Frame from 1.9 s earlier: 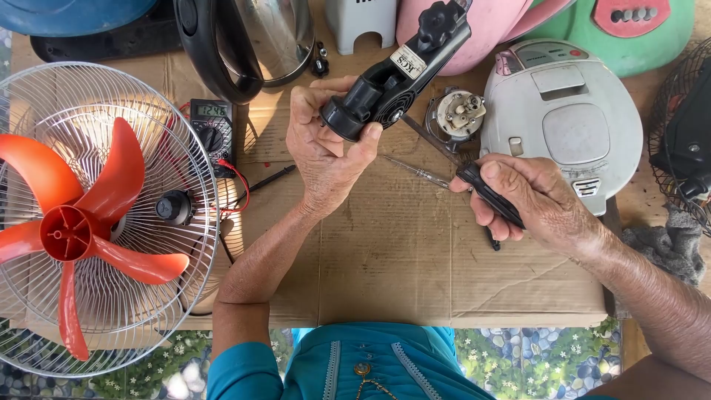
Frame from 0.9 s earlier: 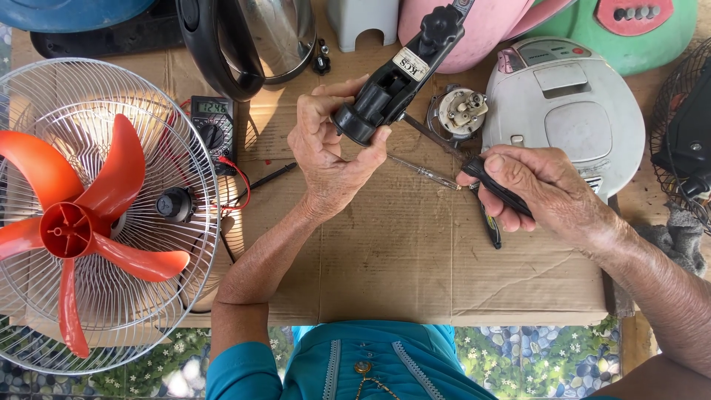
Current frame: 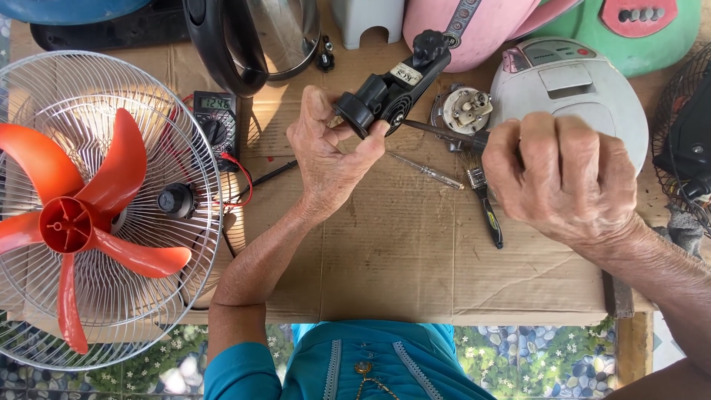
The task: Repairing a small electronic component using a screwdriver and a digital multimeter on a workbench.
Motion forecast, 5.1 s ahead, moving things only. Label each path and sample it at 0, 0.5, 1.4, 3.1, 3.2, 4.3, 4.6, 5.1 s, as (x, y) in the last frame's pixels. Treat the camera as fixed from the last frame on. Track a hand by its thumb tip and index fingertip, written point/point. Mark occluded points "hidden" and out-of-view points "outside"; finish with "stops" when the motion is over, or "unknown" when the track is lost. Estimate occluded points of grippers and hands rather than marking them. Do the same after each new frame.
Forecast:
black plastic fan neck joint: (391, 92) (391, 92) (388, 84) (386, 74) (386, 74) (384, 72) (388, 74) (392, 75)
black-handled screwdriver: (475, 140) (472, 145) (466, 146) (455, 126) (455, 127) (464, 129) (466, 130) (460, 136)
left hand: (385, 127)/(343, 120) (387, 127)/(336, 123) (385, 112)/(351, 101) (384, 106)/(350, 93) (383, 105)/(351, 91) (378, 105)/(334, 103) (379, 106)/(331, 104) (384, 106)/(346, 101)
right hand: (550, 145)/(520, 133) (504, 144)/(503, 137) (491, 141)/(497, 140) (501, 122)/(481, 117) (503, 116)/(488, 111) (465, 142)/(500, 136) (529, 125)/(496, 130) (486, 122)/(484, 133)

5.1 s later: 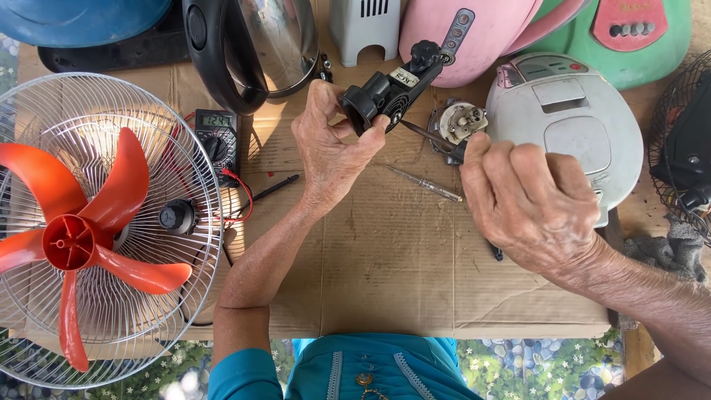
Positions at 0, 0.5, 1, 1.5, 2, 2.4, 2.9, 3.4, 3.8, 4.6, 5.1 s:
black plastic fan neck joint: (391, 92) (385, 89) (384, 91) (382, 88) (386, 95) (383, 91) (381, 84) (386, 100) (391, 93) (397, 120) (388, 92)
black-handled screwdriver: (458, 151) (464, 143) (467, 139) (462, 144) (457, 144) (461, 137) (464, 149) (460, 138) (468, 142) (468, 153) (455, 176)
left hand: (383, 122)/(346, 118) (379, 117)/(336, 115) (379, 121)/(338, 117) (372, 116)/(335, 112) (377, 120)/(335, 117) (369, 112)/(332, 112) (377, 127)/(341, 100) (373, 115)/(336, 119) (379, 120)/(341, 117) (383, 127)/(345, 126) (383, 127)/(342, 111)
right hand: (483, 138)/(482, 148) (514, 137)/(499, 130) (524, 128)/(494, 139) (452, 158)/(487, 129) (488, 134)/(482, 139) (513, 134)/(491, 126) (465, 160)/(470, 140) (485, 128)/(481, 134) (471, 144)/(478, 126) (503, 133)/(492, 139) (465, 175)/(441, 179)

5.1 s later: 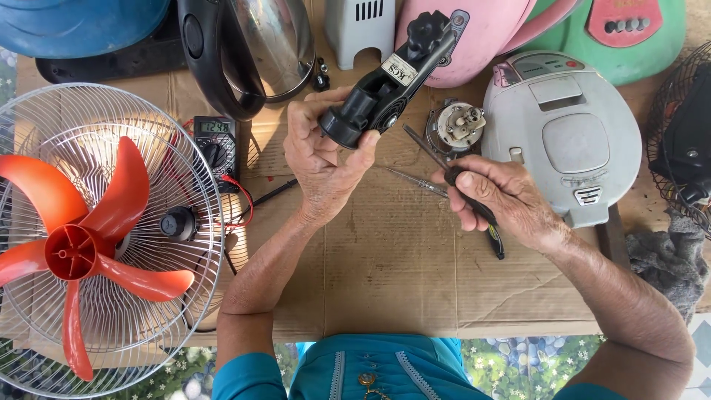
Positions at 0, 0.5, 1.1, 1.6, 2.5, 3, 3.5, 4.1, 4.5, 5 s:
black plastic fan neck joint: (382, 94) (381, 96) (372, 100) (380, 123) (380, 89) (378, 86) (373, 84) (379, 95) (371, 114) (363, 126)
black-handled screwdriver: (452, 176) (440, 186) (429, 175) (451, 156) (456, 124) (441, 167) (417, 182) (441, 156) (448, 157) (428, 177)
left hand: (378, 129)/(338, 114) (377, 137)/(334, 123) (370, 138)/(329, 118) (381, 141)/(362, 121) (365, 112)/(336, 109) (383, 113)/(344, 98) (376, 126)/(335, 102) (369, 132)/(342, 94) (376, 132)/(340, 90) (366, 117)/(349, 103)
right hand: (462, 175)/(438, 179) (452, 175)/(421, 197) (439, 173)/(419, 171) (444, 153)/(464, 140) (443, 132)/(462, 111) (452, 151)/(422, 172) (432, 171)/(399, 196) (443, 163)/(443, 144) (438, 174)/(456, 137) (418, 189)/(431, 157)

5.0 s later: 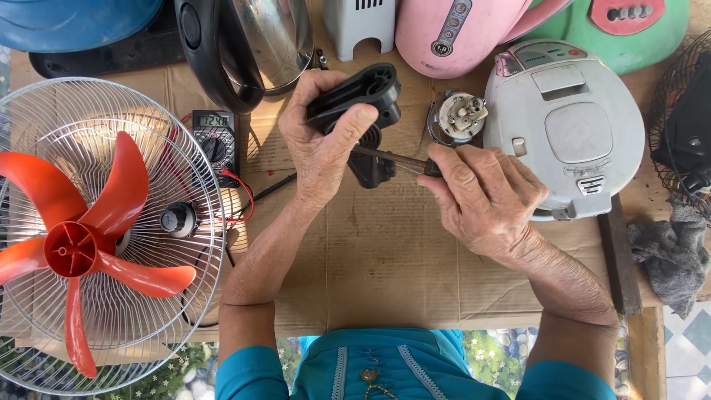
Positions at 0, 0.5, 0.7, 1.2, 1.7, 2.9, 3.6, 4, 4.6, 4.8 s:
black plastic fan neck joint: (362, 117) (368, 112) (373, 109) (374, 107) (375, 117) (376, 113) (381, 114) (380, 115) (393, 137) (380, 128)
black-handled screwdriver: (429, 168) (439, 158) (443, 159) (446, 152) (452, 146) (439, 177) (440, 192) (435, 182) (473, 152) (450, 151)
left hand: (365, 107)/(347, 93) (353, 138)/(343, 73) (361, 138)/(340, 76) (375, 133)/(356, 82) (383, 139)/(362, 88) (380, 140)/(355, 113) (383, 142)/(359, 113) (387, 140)/(362, 106) (399, 163)/(376, 129) (393, 155)/(364, 122)
right hand: (419, 180)/(431, 147) (434, 164)/(439, 141) (448, 162)/(441, 150) (447, 156)/(447, 144) (469, 146)/(465, 144) (445, 175)/(415, 174) (449, 178)/(415, 180) (436, 177)/(417, 165) (459, 129)/(452, 137) (445, 157)/(433, 148)

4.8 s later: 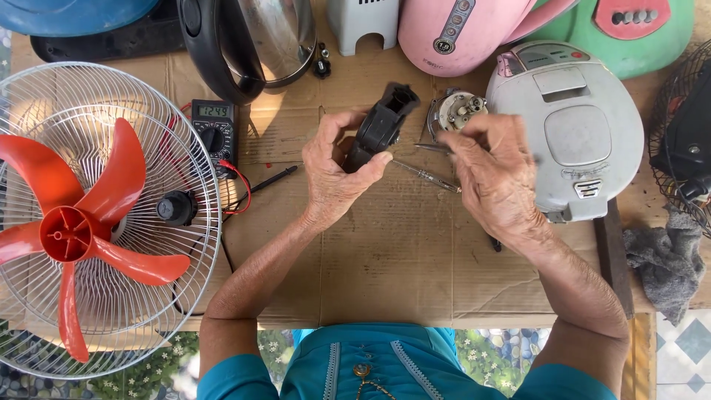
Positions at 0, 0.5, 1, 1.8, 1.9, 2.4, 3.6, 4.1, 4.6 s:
black plastic fan neck joint: (381, 124) (386, 114) (379, 114) (344, 91) (360, 89) (347, 97) (329, 81) (320, 82) (337, 112)
black-handled screwdriver: (450, 150) (406, 201) (405, 200) (435, 176) (405, 198) (397, 146) (549, 84) (502, 59) (388, 74)
left hand: (393, 152)/(365, 118) (375, 143)/(375, 124) (380, 143)/(355, 116) (336, 105)/(323, 72) (350, 102)/(341, 66) (337, 59)/(332, 49) (334, 47)/(286, 73) (287, 45)/(323, 38) (319, 105)/(332, 101)
right hand: (445, 156)/(433, 146) (395, 201)/(391, 194) (395, 207)/(394, 184) (425, 186)/(433, 180) (402, 203)/(412, 195) (413, 145)/(409, 129) (572, 89)/(579, 73) (527, 64)/(548, 39) (400, 57)/(402, 87)

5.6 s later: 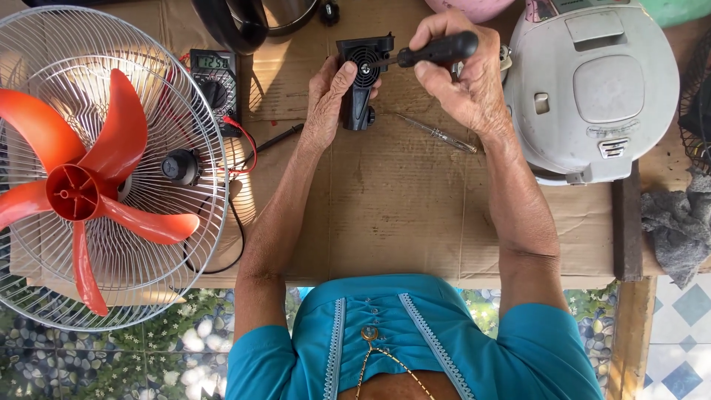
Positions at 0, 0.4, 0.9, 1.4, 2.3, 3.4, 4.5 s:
black plastic fan neck joint: (361, 76) (358, 76) (355, 77) (350, 73) (344, 77) stops
black-handled screwdriver: (420, 56) (418, 81) (423, 74) (419, 86) (412, 81) (403, 93) (408, 101)
left hand: (352, 64)/(362, 62) (352, 65)/(352, 65) (354, 65)/(349, 66) (355, 66)/(344, 57) (348, 67)/(334, 72) (353, 72)/(334, 67) (350, 77)/(339, 64)
right hand: (418, 74)/(415, 57) (420, 92)/(416, 81) (428, 83)/(422, 71) (434, 88)/(423, 71) (423, 86)/(424, 80) (401, 100)/(402, 81) (403, 108)/(407, 95)

